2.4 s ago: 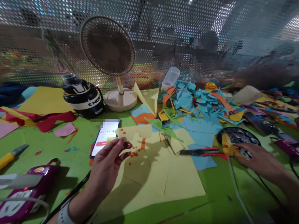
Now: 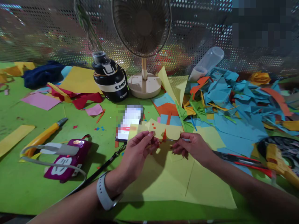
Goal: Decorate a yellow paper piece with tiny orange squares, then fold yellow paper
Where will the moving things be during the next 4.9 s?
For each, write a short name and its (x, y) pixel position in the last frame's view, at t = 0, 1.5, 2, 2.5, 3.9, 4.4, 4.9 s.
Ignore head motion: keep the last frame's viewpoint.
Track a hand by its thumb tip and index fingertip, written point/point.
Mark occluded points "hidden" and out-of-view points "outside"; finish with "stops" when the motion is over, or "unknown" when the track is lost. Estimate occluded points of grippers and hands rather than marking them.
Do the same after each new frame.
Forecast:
right hand: (174, 141)/(175, 145) (170, 138)/(171, 141) (172, 140)/(170, 140) (170, 141)/(169, 140) (171, 143)/(171, 145) (173, 145)/(167, 144) (171, 145)/(169, 143)

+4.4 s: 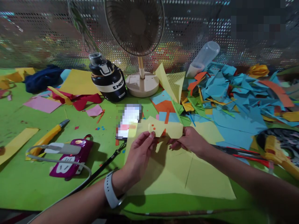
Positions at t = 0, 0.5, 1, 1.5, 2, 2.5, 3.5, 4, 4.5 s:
metal tweezers: hidden hidden (174, 133) (174, 129) (172, 129) (173, 130) (184, 126) (179, 136) (175, 136)
small yellow paper piece with orange squares: (165, 129) (165, 129) (160, 128) (162, 130) (162, 131) (163, 131) (166, 135) (169, 144) (166, 143)
tiny orange paper square: hidden hidden hidden (158, 132) (158, 133) (159, 133) (162, 137) (161, 141) (160, 144)
left hand: (154, 135)/(153, 133) (153, 133)/(152, 132) (154, 131)/(152, 131) (156, 133)/(156, 134) (158, 134)/(157, 135) (158, 135)/(158, 135) (163, 140)/(161, 139) (168, 147)/(164, 149) (176, 159)/(174, 148)
right hand: (172, 141)/(166, 139) (170, 141)/(167, 139) (173, 130)/(175, 135) (173, 127)/(173, 130) (172, 126)/(172, 130) (173, 127)/(172, 131) (180, 126)/(172, 121) (174, 139)/(168, 134) (172, 141)/(166, 134)

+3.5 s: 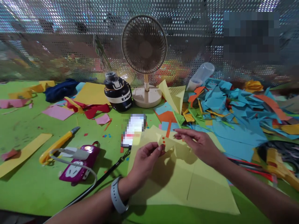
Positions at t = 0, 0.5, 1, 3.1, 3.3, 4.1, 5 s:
yellow hot glue gun: (278, 164) (278, 164) (278, 164) outside (285, 160) (206, 158) (197, 160)
metal tweezers: (184, 136) (180, 145) (176, 145) (190, 159) stops
small yellow paper piece with orange squares: (168, 144) (170, 151) (168, 151) (159, 140) (159, 141) (158, 141) (155, 140)
tiny orange paper square: (164, 146) (163, 149) (163, 152) (149, 141) stops
left hand: (166, 147)/(164, 147) (170, 154)/(166, 157) (177, 166)/(175, 156) (164, 147)/(163, 148) (165, 148)/(161, 151) (167, 151)/(165, 148) (167, 151)/(164, 144)
right hand: (181, 135)/(174, 131) (176, 147)/(169, 142) (174, 149)/(168, 142) (287, 156)/(268, 151) unknown

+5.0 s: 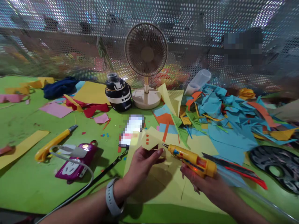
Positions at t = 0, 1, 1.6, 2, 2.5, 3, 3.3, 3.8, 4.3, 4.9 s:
yellow hot glue gun: (192, 161) (191, 162) (190, 164) (211, 164) (278, 171) (266, 168) stops
metal tweezers: (185, 159) (185, 159) (185, 159) (185, 159) (185, 159) (187, 159) (189, 149) (172, 148) (165, 136) (164, 135)
small yellow paper piece with orange squares: (153, 140) (154, 141) (155, 142) (153, 142) (146, 133) (143, 131) (141, 128) (141, 131) (141, 129) (144, 131)
tiny orange paper square: (147, 143) (148, 144) (149, 146) (146, 142) (136, 132) (134, 130) (131, 128) (133, 130) (130, 128) (133, 130)
left hand: (164, 151)/(162, 145) (164, 152)/(162, 145) (164, 152)/(162, 147) (162, 149)/(159, 144) (153, 138)/(149, 134) (150, 135)/(146, 132) (147, 133)/(143, 130) (147, 133)/(144, 131) (144, 130)/(141, 128) (146, 132)/(144, 131)
right hand: (181, 167)/(183, 173) (182, 168)/(181, 169) (180, 170)/(182, 171) (199, 167)/(201, 169) (277, 175)/(281, 174) (188, 162)/(191, 162) (194, 151)/(192, 151) (172, 149)/(176, 156) (166, 133)/(166, 136) (166, 134)/(165, 135)

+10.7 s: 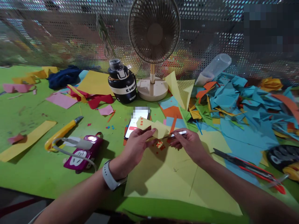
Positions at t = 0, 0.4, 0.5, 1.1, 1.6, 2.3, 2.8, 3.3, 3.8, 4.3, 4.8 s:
metal tweezers: (177, 134) (176, 135) (175, 134) (174, 135) (170, 142) (171, 142) (176, 140) (179, 139) (181, 139) (175, 128) (174, 130)
small yellow paper piece with orange squares: (153, 128) (154, 128) (154, 128) (153, 128) (149, 127) (148, 126) (150, 127) (158, 132) (158, 132) (162, 136) (162, 135)
tiny orange paper square: (141, 124) (142, 125) (142, 125) (141, 126) (137, 125) (137, 124) (139, 126) (149, 133) (149, 133) (154, 137) (154, 137)
left hand: (156, 130)/(154, 128) (157, 130)/(156, 129) (158, 131)/(156, 129) (156, 131)/(154, 129) (152, 128)/(151, 126) (153, 128)/(150, 125) (154, 129)/(152, 127) (165, 139)/(164, 139) (165, 139)/(162, 139) (170, 145)/(170, 141) (170, 146)/(170, 140)
right hand: (173, 132)/(173, 134) (171, 133)/(171, 135) (171, 133)/(171, 135) (171, 134)/(169, 135) (167, 146)/(162, 141) (168, 143)/(163, 141) (176, 142)/(170, 138) (179, 140)/(172, 137) (181, 140)/(175, 136) (172, 138)/(168, 133) (171, 140)/(166, 136)

